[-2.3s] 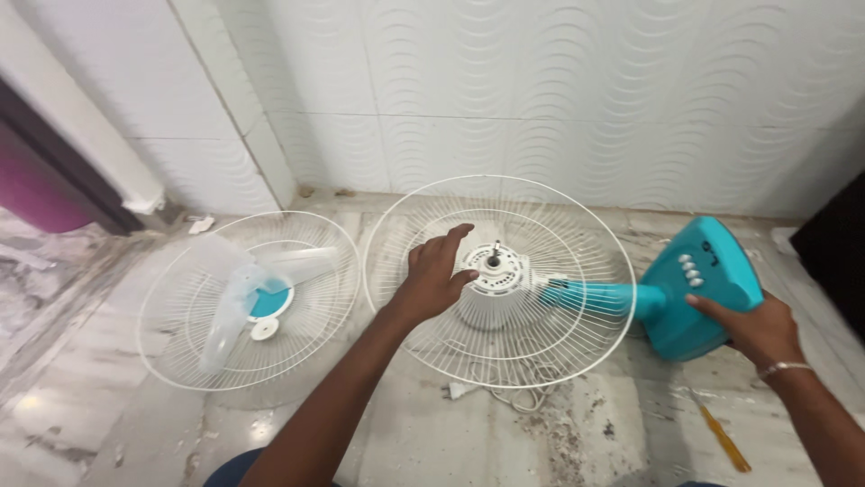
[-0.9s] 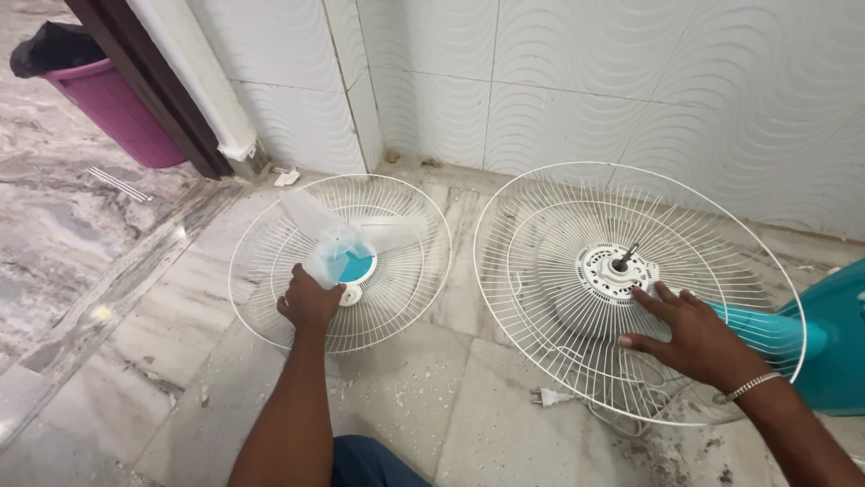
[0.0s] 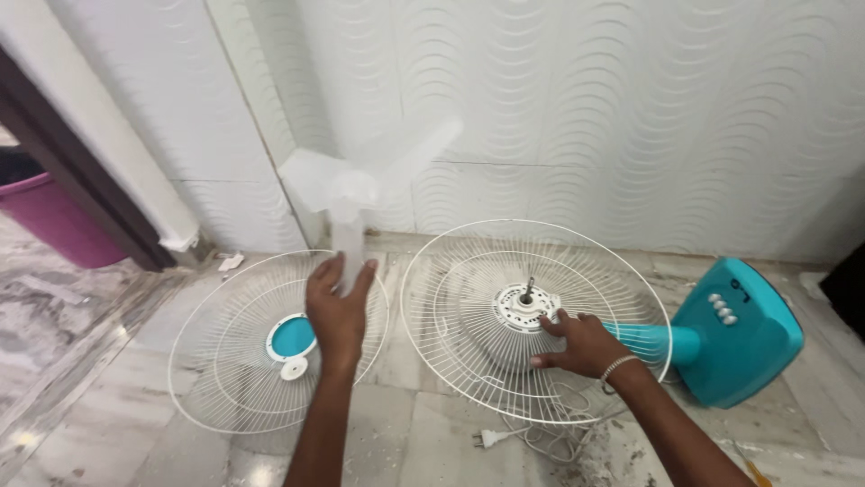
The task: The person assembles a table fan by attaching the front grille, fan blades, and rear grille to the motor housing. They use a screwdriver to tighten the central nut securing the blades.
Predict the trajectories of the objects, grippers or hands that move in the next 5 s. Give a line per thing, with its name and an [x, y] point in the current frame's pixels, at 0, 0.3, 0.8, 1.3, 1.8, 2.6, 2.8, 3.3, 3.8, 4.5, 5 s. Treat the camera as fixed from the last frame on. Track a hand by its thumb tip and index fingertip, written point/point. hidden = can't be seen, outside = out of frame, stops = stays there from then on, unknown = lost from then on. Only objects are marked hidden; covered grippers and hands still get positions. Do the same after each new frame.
translucent white three-blade fan rotor: [351, 189] [427, 189] [532, 222] [534, 255] [538, 265] [540, 277] [537, 283] [536, 288] stops
left hand: [373, 267]/[344, 257] [428, 267]/[393, 252] [512, 295]/[473, 258] [515, 312]/[501, 301] [522, 311]/[504, 306] [522, 324]/[509, 308] [532, 335]/[517, 321] [524, 335]/[504, 314] [385, 298]/[374, 277] [320, 362]/[283, 346] [320, 346]/[301, 338]
right hand: [533, 369]/[543, 323] [536, 369]/[543, 321] [540, 368]/[547, 319] [539, 366]/[547, 317] [540, 368]/[548, 319] [540, 369]/[549, 319] [540, 366]/[548, 319] [540, 364]/[549, 318] [539, 370]/[545, 322] [535, 375]/[551, 340] [547, 337]/[558, 319]

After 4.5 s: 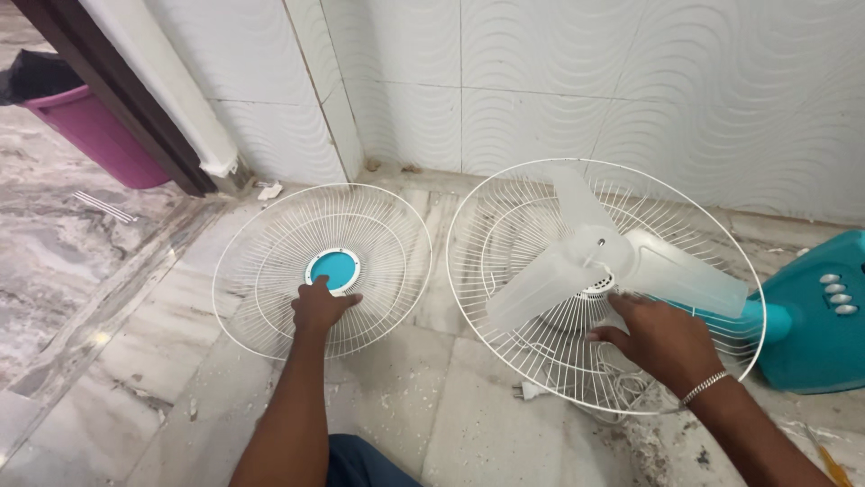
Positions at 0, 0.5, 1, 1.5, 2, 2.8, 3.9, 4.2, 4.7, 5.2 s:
white round blade nut: hidden hidden [473, 251] [549, 255] [569, 279] [527, 249] [537, 263] [554, 248] [626, 227] [620, 235]
left hand: [359, 299]/[323, 279] [359, 282]/[340, 273] [483, 265]/[454, 222] [549, 265]/[540, 239] [566, 283]/[550, 256] [528, 259]/[508, 241] [542, 273]/[521, 252] [561, 264]/[536, 236] [633, 239]/[617, 215] [623, 248]/[619, 227]
right hand: [591, 339]/[611, 303] [617, 303]/[632, 284] [681, 316]/[702, 284] [731, 323]/[763, 285] [735, 325]/[752, 291] [819, 340]/outside outside [770, 305]/[824, 263] [725, 260]/[736, 263] [723, 260]/[745, 254]

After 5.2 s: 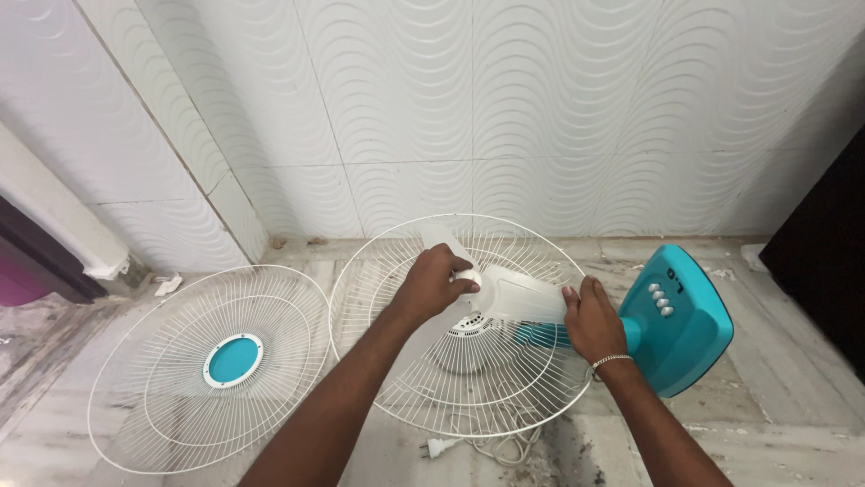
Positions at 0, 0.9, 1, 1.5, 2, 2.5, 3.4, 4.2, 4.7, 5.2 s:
left hand: [476, 290]/[472, 272] [459, 286]/[471, 250] [457, 286]/[466, 247] [471, 292]/[464, 246] [482, 301]/[433, 243] [477, 306]/[447, 280] [478, 307]/[454, 280] [469, 295]/[454, 277] [456, 282]/[482, 280] [487, 289]/[466, 274]
right hand: [567, 286]/[586, 277] [567, 289]/[588, 279] [567, 290]/[589, 278] [567, 290]/[589, 279] [566, 292]/[589, 279] [567, 292]/[588, 280] [567, 293]/[589, 281] [567, 293]/[589, 280] [567, 294]/[588, 282] [600, 278]/[616, 237]

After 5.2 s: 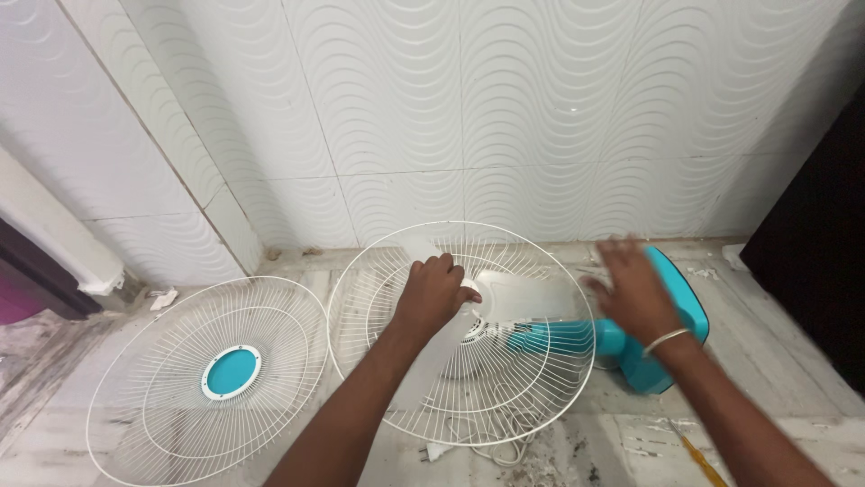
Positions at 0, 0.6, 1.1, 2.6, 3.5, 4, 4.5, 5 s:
left hand: [478, 298]/[458, 284] [473, 290]/[465, 275] [486, 327]/[470, 274] [456, 287]/[482, 284] [451, 297]/[486, 279] [473, 293]/[457, 286] [454, 278]/[480, 260] [479, 298]/[462, 289]
right hand: [587, 284]/[601, 244] [634, 291]/[650, 250] [630, 293]/[649, 253] [515, 348]/[522, 287] stops

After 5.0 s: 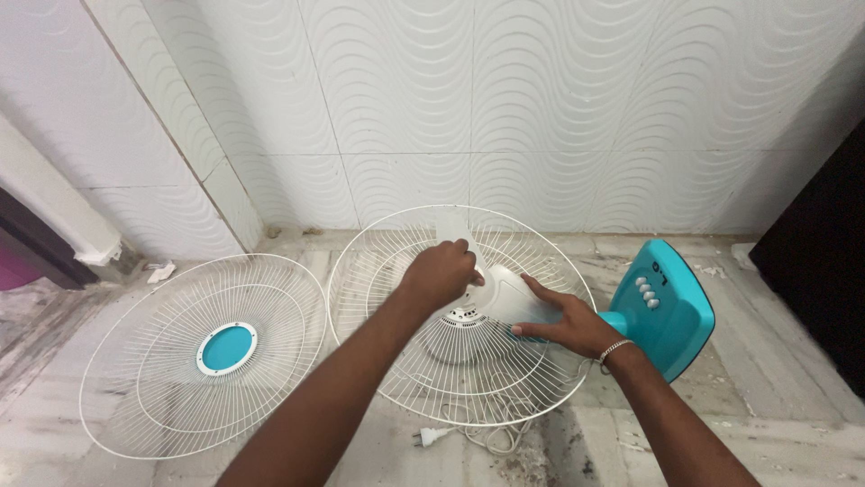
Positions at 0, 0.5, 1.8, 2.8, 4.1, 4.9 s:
left hand: [479, 285]/[462, 275] [450, 283]/[491, 258] [461, 279]/[482, 274] [482, 283]/[462, 265] [470, 286]/[472, 260] [487, 280]/[464, 265]

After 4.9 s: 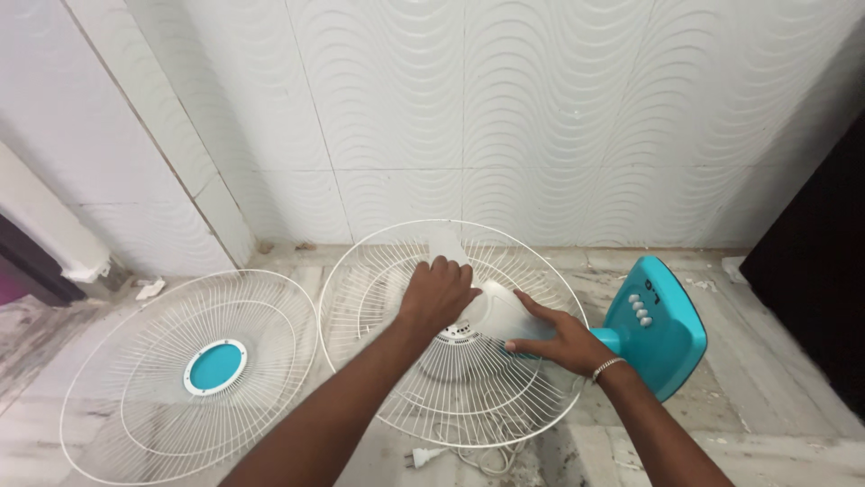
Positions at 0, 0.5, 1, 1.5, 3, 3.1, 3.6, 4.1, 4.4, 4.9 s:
left hand: [478, 292]/[455, 278] [469, 296]/[464, 273] [474, 294]/[452, 278] [469, 296]/[460, 274] [377, 330]/[338, 300] [374, 329]/[336, 302] [367, 317]/[328, 299] [372, 323]/[324, 295] [383, 334]/[338, 288] [403, 349]/[373, 309]
right hand: [506, 347]/[518, 290] [508, 347]/[520, 291] [507, 349]/[519, 292] [508, 350]/[520, 291] [500, 346]/[518, 288] [503, 353]/[519, 292] [485, 366]/[516, 317] [458, 380]/[506, 327] [502, 369]/[515, 302] [445, 289]/[470, 269]

